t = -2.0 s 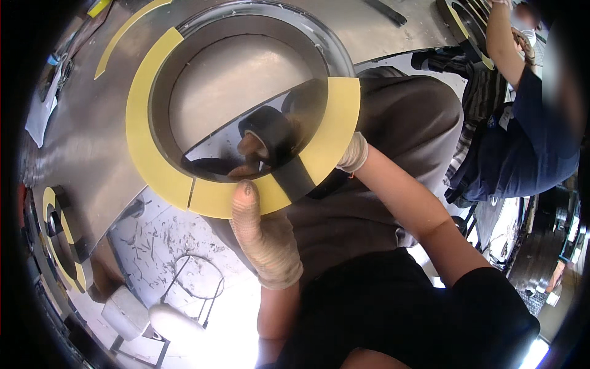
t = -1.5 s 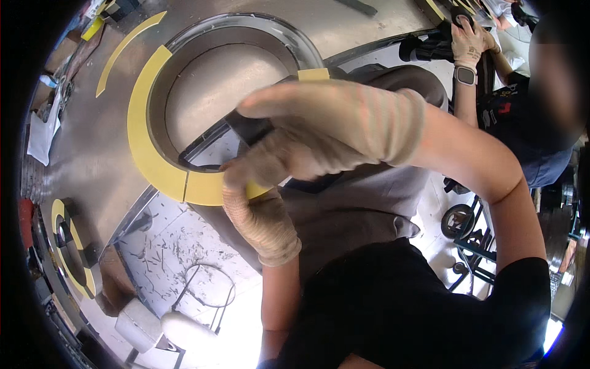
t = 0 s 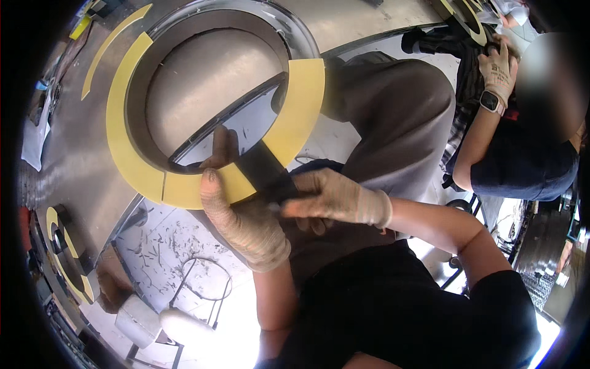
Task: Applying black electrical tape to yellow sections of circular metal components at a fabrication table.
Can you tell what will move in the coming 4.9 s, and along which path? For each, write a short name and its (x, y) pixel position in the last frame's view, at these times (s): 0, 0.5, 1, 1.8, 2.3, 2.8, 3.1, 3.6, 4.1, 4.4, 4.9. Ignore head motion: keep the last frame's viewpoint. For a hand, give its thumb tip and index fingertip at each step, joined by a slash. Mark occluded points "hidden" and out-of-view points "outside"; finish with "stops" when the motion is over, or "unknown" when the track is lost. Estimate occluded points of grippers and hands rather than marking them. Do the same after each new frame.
large metal ring with yellow facing: (217, 103) (214, 89) (189, 69) stops
black electrical tape roll: (281, 196) (288, 180) (265, 165) (244, 150) (244, 146) (236, 140) (241, 152) (252, 178) (289, 238) (161, 232) (76, 140)
black utility knife: outside outside outside (291, 171) (255, 152) (241, 146) (283, 84) (350, 11) outside stops
yellow curved strip: (116, 125) (117, 114) (104, 98) stops
left hand: (205, 176)/(219, 143) (258, 226)/(228, 200) (218, 139)/(205, 134) (245, 144)/(243, 133) (237, 145)/(247, 138) (236, 151)/(237, 130) (261, 158)/(258, 143) (250, 163)/(258, 156) (287, 288)/(315, 241) (141, 216)/(138, 164) (36, 176)/(62, 128)
right hand: (286, 209)/(282, 205) (323, 143)/(305, 98) (294, 38)/(279, 3) (318, 176)/(303, 185) (260, 155)/(259, 175) (244, 167)/(246, 169) (251, 149)/(257, 146) (354, 12)/(358, 11) (301, 79)/(302, 71) (140, 6)/outside (86, 132)/(81, 101)

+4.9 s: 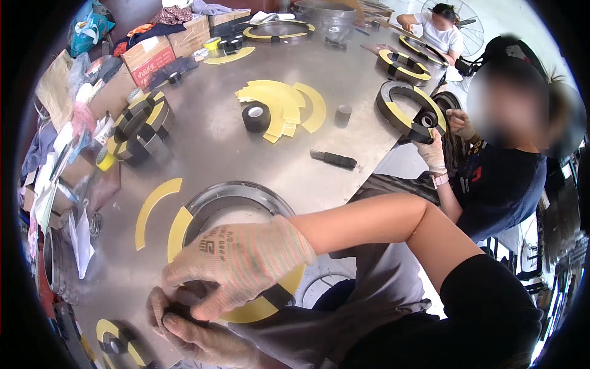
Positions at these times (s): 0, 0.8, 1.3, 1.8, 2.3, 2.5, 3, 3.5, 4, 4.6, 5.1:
black electrical tape roll: (184, 309) (221, 191) (267, 137) (285, 123) (288, 133) (279, 167) (277, 189) (301, 172) (307, 187) stops
black utility knife: (335, 160) (335, 160) (335, 160) (335, 160) (335, 160) (335, 160) (335, 160) (335, 160) (329, 162) (305, 286) (287, 286)
yellow curved strip: (149, 205) (152, 198) (105, 195) (276, 168) (277, 179) (277, 210) (284, 227) (280, 216) stops
yellow curved strip: (177, 232) (177, 232) (177, 232) (177, 232) (183, 252) (189, 220) (188, 220) (183, 213) stops
left hand: (163, 331)/(156, 294) (133, 233)/(130, 211) (115, 216)/(104, 203) (238, 173)/(243, 148) (296, 271)/(265, 268) (294, 292)/(265, 273) (293, 288)/(270, 268) (299, 267)/(274, 258) (297, 278)/(269, 263) (283, 296)/(271, 274) (292, 293)/(270, 273)
right hand: (209, 314)/(185, 289) (236, 224)/(223, 205) (269, 166)/(267, 144) (276, 159)/(276, 135) (276, 177)/(280, 145) (278, 205)/(286, 167) (280, 215)/(285, 179) (305, 198)/(300, 166) (338, 168)/(341, 153) (314, 294)/(298, 287) (296, 288)/(282, 283)

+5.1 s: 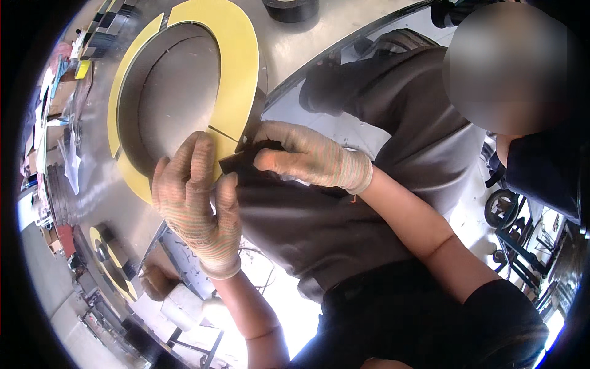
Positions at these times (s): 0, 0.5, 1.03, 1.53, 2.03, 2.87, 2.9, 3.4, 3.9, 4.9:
large metal ring with yellow facing: (184, 97) (184, 97) (184, 97) (184, 97) (181, 105) (170, 106) stops
black electrical tape roll: (291, 7) (291, 7) (291, 7) (291, 7) (291, 7) (291, 7) (291, 7) (289, 1) (270, 275) (266, 214)
black utility knife: (247, 159) (244, 162) (244, 157) outside outside stops
yellow curved strip: (240, 51) (240, 51) (240, 51) (240, 51) (245, 49) (229, 57) stops
yellow curved strip: (120, 78) (120, 78) (120, 78) (120, 78) (120, 65) stops
left hand: (240, 173)/(206, 138) (243, 170)/(212, 140) (246, 165)/(216, 135) (252, 146)/(201, 128) (241, 180)/(200, 148) (247, 168)/(201, 145) (245, 168)/(200, 147) (242, 165)/(197, 141) outside/(120, 178) (216, 161)/(203, 157)
right hand: (258, 164)/(248, 151) (256, 168)/(242, 146) (256, 163)/(241, 143) outside (265, 146)/(214, 118) (257, 145)/(200, 114) (259, 135)/(197, 101) (311, 22)/outside (354, 320)/(306, 258) (279, 260)/(275, 215)

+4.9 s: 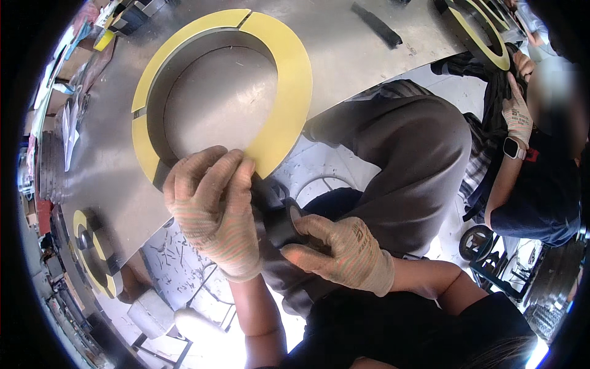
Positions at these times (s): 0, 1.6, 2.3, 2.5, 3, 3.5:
large metal ring with yellow facing: (221, 101) (225, 126) (231, 153) (228, 159) (235, 149) (232, 156)
black electrical tape roll: (284, 224) (263, 174) (264, 179) (254, 183) (304, 292) (277, 160)
yellow curved strip: (295, 83) (295, 83) (318, 132) (319, 131) (323, 126) (323, 129)
yellow curved strip: (172, 42) (172, 42) (165, 85) (161, 86) (169, 82) (163, 88)
left hand: (253, 167)/(242, 161) (192, 216)/(210, 182) (226, 234)/(234, 202) (234, 242)/(236, 199) (240, 223)/(244, 192) (242, 232)/(241, 195)
right hand: (293, 267)/(291, 227) (276, 212)/(279, 190) (300, 200)/(286, 178) (364, 177)/(319, 176) (310, 321)/(317, 319) (321, 191)/(303, 170)

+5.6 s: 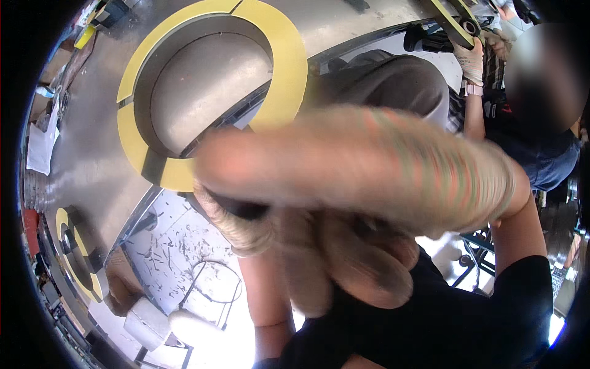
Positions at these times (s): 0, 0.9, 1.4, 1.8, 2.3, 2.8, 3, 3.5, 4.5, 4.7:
large metal ring with yellow facing: (212, 94) (211, 78) (212, 83) (212, 83) (212, 83) (212, 83) (212, 83) (200, 83) (214, 46) (215, 46)
black electrical tape roll: (238, 201) (230, 136) (261, 163) (255, 164) (268, 186) (258, 171) (282, 161) (391, 87) outside (277, 1)
black utility knife: (358, 5) outside (291, 186) (270, 165) (355, 30) (360, 11) (362, 4) outside stops
yellow curved strip: (291, 65) (291, 56) (295, 57) (295, 57) (295, 57) (295, 57) (295, 57) (268, 62) (238, 100) (253, 87)
yellow curved strip: (157, 33) (167, 15) (169, 18) (169, 18) (169, 18) (169, 18) (169, 18) (163, 20) (267, 5) outside
left hand: (199, 172)/(208, 143) (264, 150)/(233, 135) (272, 164)/(253, 144) (269, 164)/(246, 141) (290, 193)/(269, 169) (273, 173)/(252, 144) (295, 161)/(268, 138) (333, 97)/(319, 82) (236, 140)/(213, 81) (272, 105)/(233, 61)
right hand: (284, 241)/(251, 181) outside (309, 196)/(311, 199) (277, 170)/(281, 175) (359, 43)/(356, 46) (368, 102)/(362, 92) (334, 192)/(319, 159) (390, 120)/(384, 105) (358, 29)/outside (319, 26)/outside

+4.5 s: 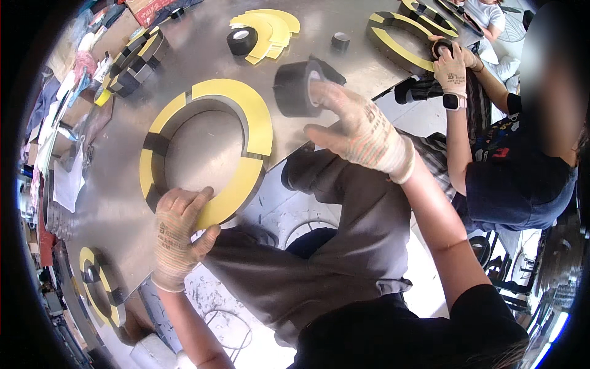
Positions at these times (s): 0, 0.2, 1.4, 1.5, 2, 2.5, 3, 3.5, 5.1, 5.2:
black electrical tape roll: (300, 89) (246, 113) (158, 111) (119, 105) (338, 56) (360, 110) (311, 165) (331, 170) (349, 56) (356, 52)
black utility knife: (329, 70) (329, 70) (329, 70) (329, 70) (329, 68) (299, 203) (262, 254) (254, 264) (323, 90) (323, 90)
yellow curved strip: (226, 203) (235, 193) (198, 218) stops
yellow curved strip: (249, 99) (232, 86) (177, 177) (132, 189) (218, 221) (249, 245) (211, 245) (217, 256) (298, 295) (300, 295)
left hand: (228, 232)/(206, 189) (252, 205)/(218, 172) (205, 212)/(159, 182) (185, 204)/(151, 181) (177, 235)/(233, 183) (258, 242)/(248, 180) (210, 287)/(208, 219) (222, 292)/(196, 219) (344, 278)/(305, 241) (353, 279)/(314, 239)
right hand: (313, 132)/(304, 93) (285, 130)/(259, 105) (185, 206)/(171, 108) (136, 225)/(140, 106) (331, 79)/(343, 52) (372, 192)/(319, 95) (316, 245)/(294, 144) (305, 247)/(297, 156) (337, 76)/(361, 53) (341, 70)/(368, 46)

